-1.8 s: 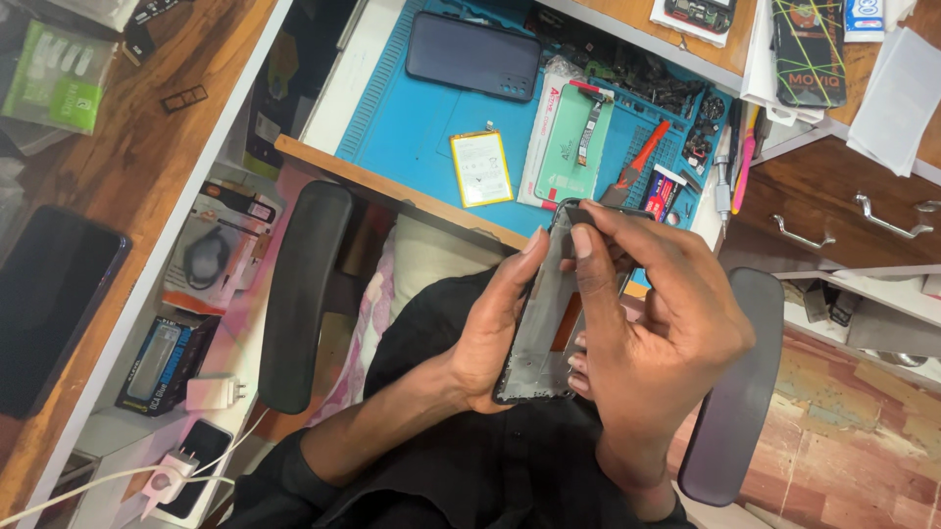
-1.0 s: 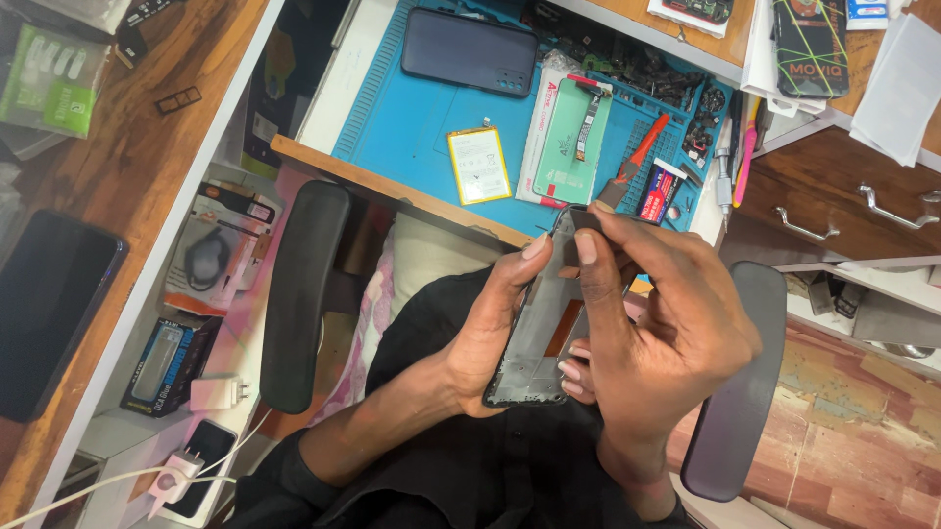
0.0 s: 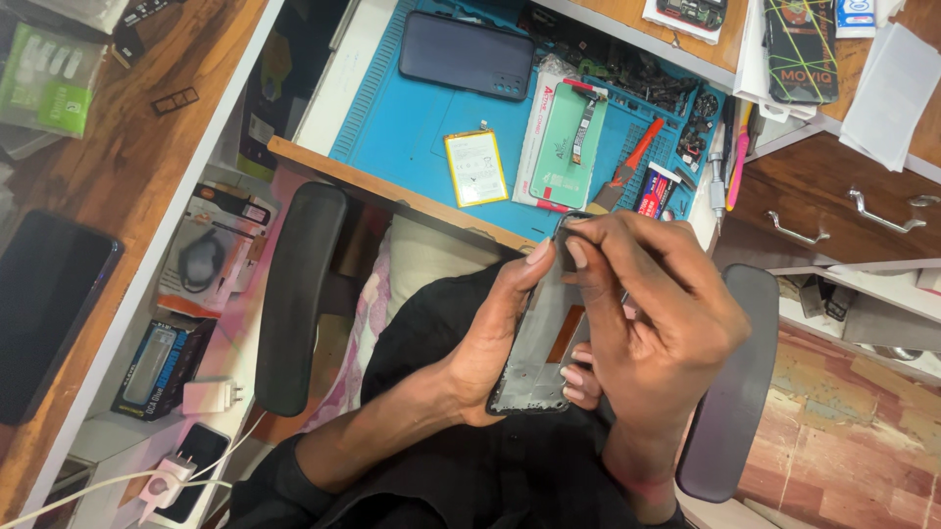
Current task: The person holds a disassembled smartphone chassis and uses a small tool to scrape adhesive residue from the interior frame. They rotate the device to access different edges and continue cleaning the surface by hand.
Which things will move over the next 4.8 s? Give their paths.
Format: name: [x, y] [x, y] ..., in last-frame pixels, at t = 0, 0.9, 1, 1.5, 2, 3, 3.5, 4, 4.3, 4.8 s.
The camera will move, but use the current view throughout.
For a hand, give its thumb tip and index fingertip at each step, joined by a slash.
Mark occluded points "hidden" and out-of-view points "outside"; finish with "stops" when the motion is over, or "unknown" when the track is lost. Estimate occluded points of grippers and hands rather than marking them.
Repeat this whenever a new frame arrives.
right hand: [578, 240]/[592, 216] [585, 234]/[611, 213] [584, 238]/[606, 217] [589, 237]/[604, 217] [581, 242]/[597, 216] [585, 239]/[594, 218] [569, 228]/[581, 206] [577, 241]/[592, 215] [575, 261]/[578, 231] [571, 252]/[587, 226]

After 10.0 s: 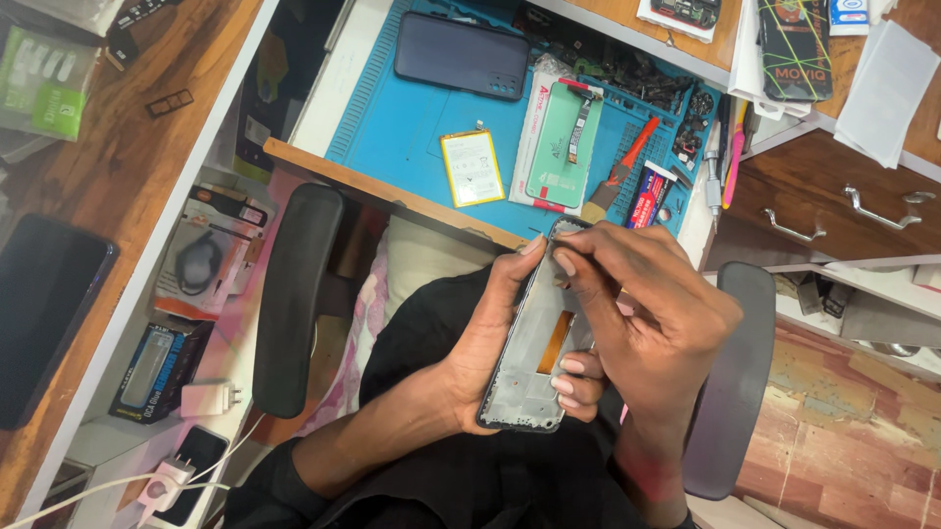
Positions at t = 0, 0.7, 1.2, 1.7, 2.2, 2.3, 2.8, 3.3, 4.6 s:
small dark scraping blade: [554, 244] [550, 252] [554, 250] hidden hidden hidden [561, 249] [562, 252] [566, 262]
left hand: [525, 236]/[610, 320] [529, 235]/[606, 325] [531, 236]/[618, 326] [528, 237]/[590, 328] [528, 241]/[593, 319] [531, 238]/[589, 328] [535, 236]/[627, 319] [538, 242]/[629, 322] [541, 247]/[625, 325]
right hand: [563, 253]/[582, 226] [558, 262]/[573, 238] [561, 261]/[576, 234] [555, 275]/[565, 247] [557, 278]/[567, 250] [553, 290]/[558, 265] [568, 264]/[580, 234] [572, 263]/[588, 233] [574, 271]/[593, 243]

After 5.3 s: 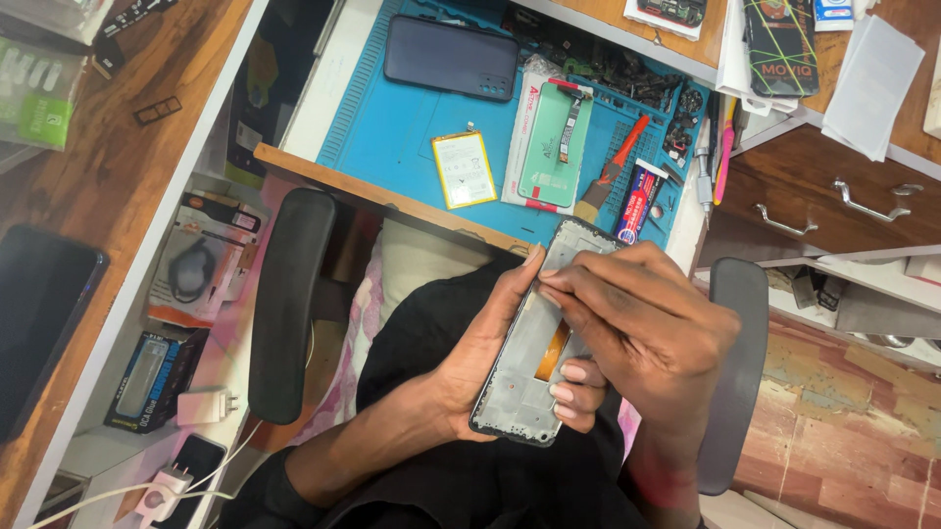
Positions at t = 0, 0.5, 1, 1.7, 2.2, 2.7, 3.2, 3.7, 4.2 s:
small dark scraping blade: [540, 282] [556, 281] [559, 272] [547, 277] [544, 282] [545, 282] [541, 284] [543, 277] [541, 270]
left hand: [527, 248]/[584, 331] [536, 252]/[615, 337] [533, 251]/[606, 325] [535, 252]/[610, 330] [535, 253]/[594, 335] [535, 251]/[601, 333] [531, 251]/[578, 336] [530, 249]/[591, 331] [526, 238]/[575, 317]
right hand: [551, 293]/[561, 265] [567, 288]/[579, 261] [567, 281]/[581, 252] [560, 283]/[573, 256] [554, 292]/[564, 264] [558, 293]/[568, 266] [552, 298]/[560, 269] [557, 288]/[566, 260] [553, 282]/[561, 258]

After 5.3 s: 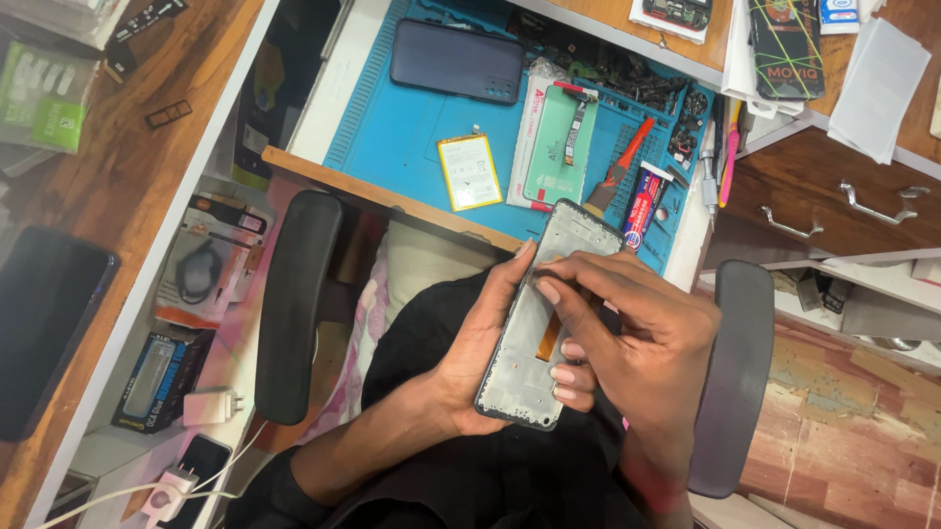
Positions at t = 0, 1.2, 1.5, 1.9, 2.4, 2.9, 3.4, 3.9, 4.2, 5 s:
right hand: [550, 287]/[558, 259] [550, 288]/[558, 262] [547, 292]/[560, 263] [550, 292]/[564, 261] [543, 309]/[550, 277] [551, 287]/[564, 255] [553, 291]/[560, 259] [548, 285]/[559, 254] stops

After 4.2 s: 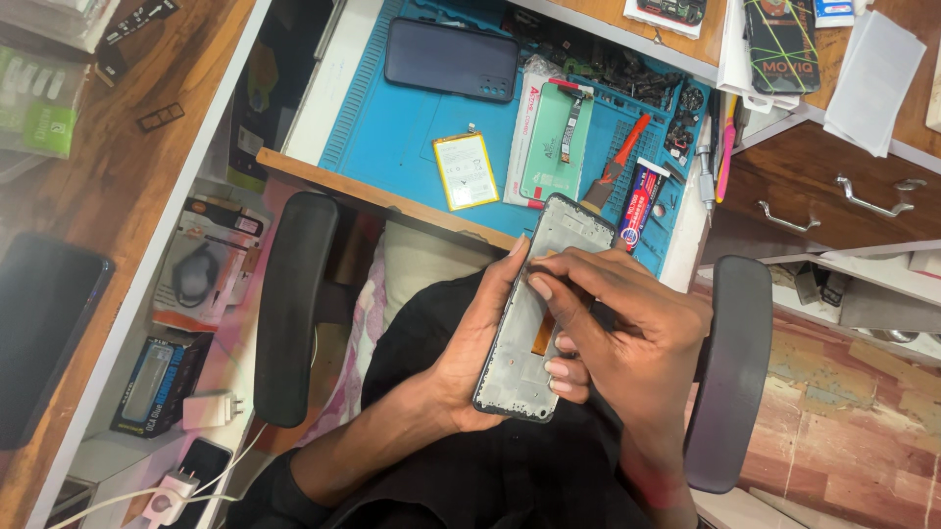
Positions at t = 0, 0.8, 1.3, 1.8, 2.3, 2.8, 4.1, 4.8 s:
gray smartphone chassis: [543, 309] [541, 309] [545, 318] [546, 316] [536, 302] [527, 291] [539, 305] [532, 294]
small dark scraping blade: [529, 270] [528, 268] [521, 303] hidden hidden hidden hidden [500, 285]
left hand: [513, 242]/[564, 305] [512, 240]/[566, 302] [517, 244]/[580, 298] [521, 246]/[572, 311] [507, 233]/[577, 280] [483, 220]/[582, 232] [498, 234]/[569, 252] [488, 229]/[555, 244]
right hand: [542, 281]/[553, 251] [540, 279]/[551, 252] [535, 317]/[536, 285] [530, 343]/[531, 312] [521, 308]/[524, 278] [505, 336]/[506, 310] [521, 291]/[528, 267] [510, 297]/[520, 273]

